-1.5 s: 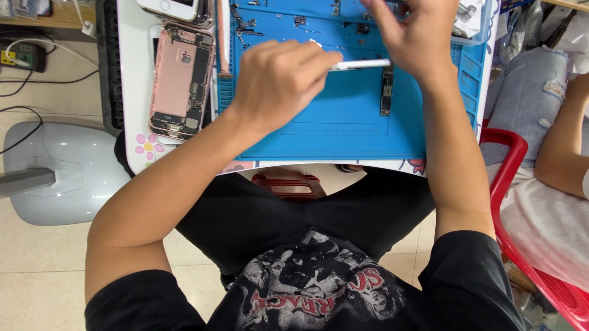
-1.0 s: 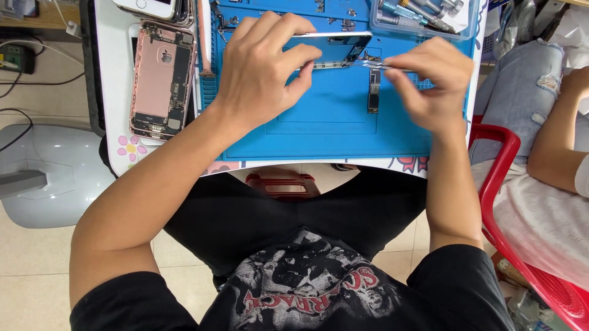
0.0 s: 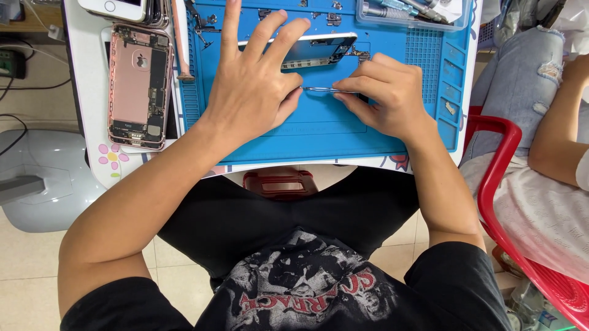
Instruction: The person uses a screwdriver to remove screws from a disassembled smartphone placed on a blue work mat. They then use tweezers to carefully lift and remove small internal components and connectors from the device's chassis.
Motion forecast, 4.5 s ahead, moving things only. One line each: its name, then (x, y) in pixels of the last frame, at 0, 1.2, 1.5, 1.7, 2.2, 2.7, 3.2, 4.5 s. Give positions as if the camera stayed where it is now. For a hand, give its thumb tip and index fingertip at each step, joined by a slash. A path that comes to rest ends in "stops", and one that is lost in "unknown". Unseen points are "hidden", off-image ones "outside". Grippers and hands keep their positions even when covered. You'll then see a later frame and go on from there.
curved metal tweezers: (345, 91) (347, 87) (356, 73) (355, 73) (352, 73) (361, 72) (366, 81) (396, 38)
left hand: (304, 81)/(292, 83) (308, 68)/(301, 74) (297, 51)/(297, 60) (294, 48)/(296, 58) (297, 46)/(296, 59) (296, 47)/(290, 67) (281, 43)/(292, 65) (315, 70)/(326, 21)
right hand: (334, 88)/(337, 87) (336, 85)/(340, 82) (346, 67)/(349, 66) (344, 66)/(347, 65) (341, 68)/(343, 66) (348, 67)/(350, 66) (356, 73)/(357, 79) (406, 64)/(383, 59)

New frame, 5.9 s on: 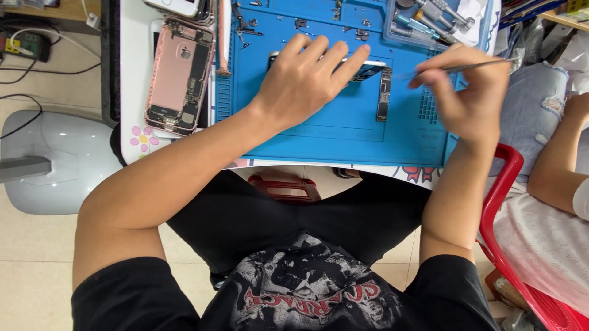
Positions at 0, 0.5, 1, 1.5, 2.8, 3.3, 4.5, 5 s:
silver smartphone chassis: (327, 67) (328, 69) (326, 73) (327, 72) (326, 71) (326, 72) (329, 59) (327, 55)
curved metal tweezers: (456, 69) outside outside outside outside outside (437, 69) (402, 70)
left hand: (337, 50)/(363, 46) (350, 59)/(363, 57) (339, 59)/(361, 55) (340, 59)/(361, 56) (337, 59)/(362, 54) (337, 59)/(361, 53) (340, 48)/(364, 30) (342, 61)/(361, 27)
right hand: (422, 66)/(417, 72) outside outside outside outside outside (413, 60)/(408, 67) (378, 63)/(379, 70)

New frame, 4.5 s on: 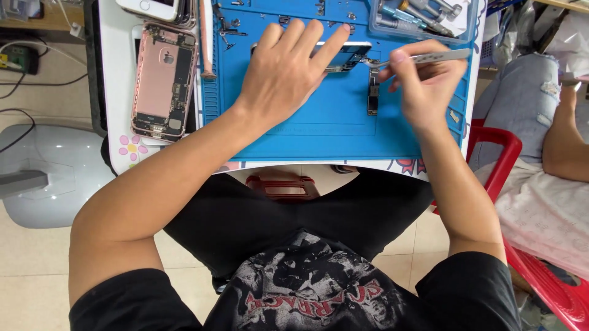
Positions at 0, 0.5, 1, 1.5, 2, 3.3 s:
curved metal tweezers: (421, 59) (387, 63) (384, 63) stops
left hand: (322, 44)/(344, 24) (326, 57)/(341, 21) (323, 46)/(341, 21) (326, 58)/(340, 19) stops
right hand: (396, 52)/(392, 58) (362, 57)/(364, 64) (360, 57)/(359, 63) stops

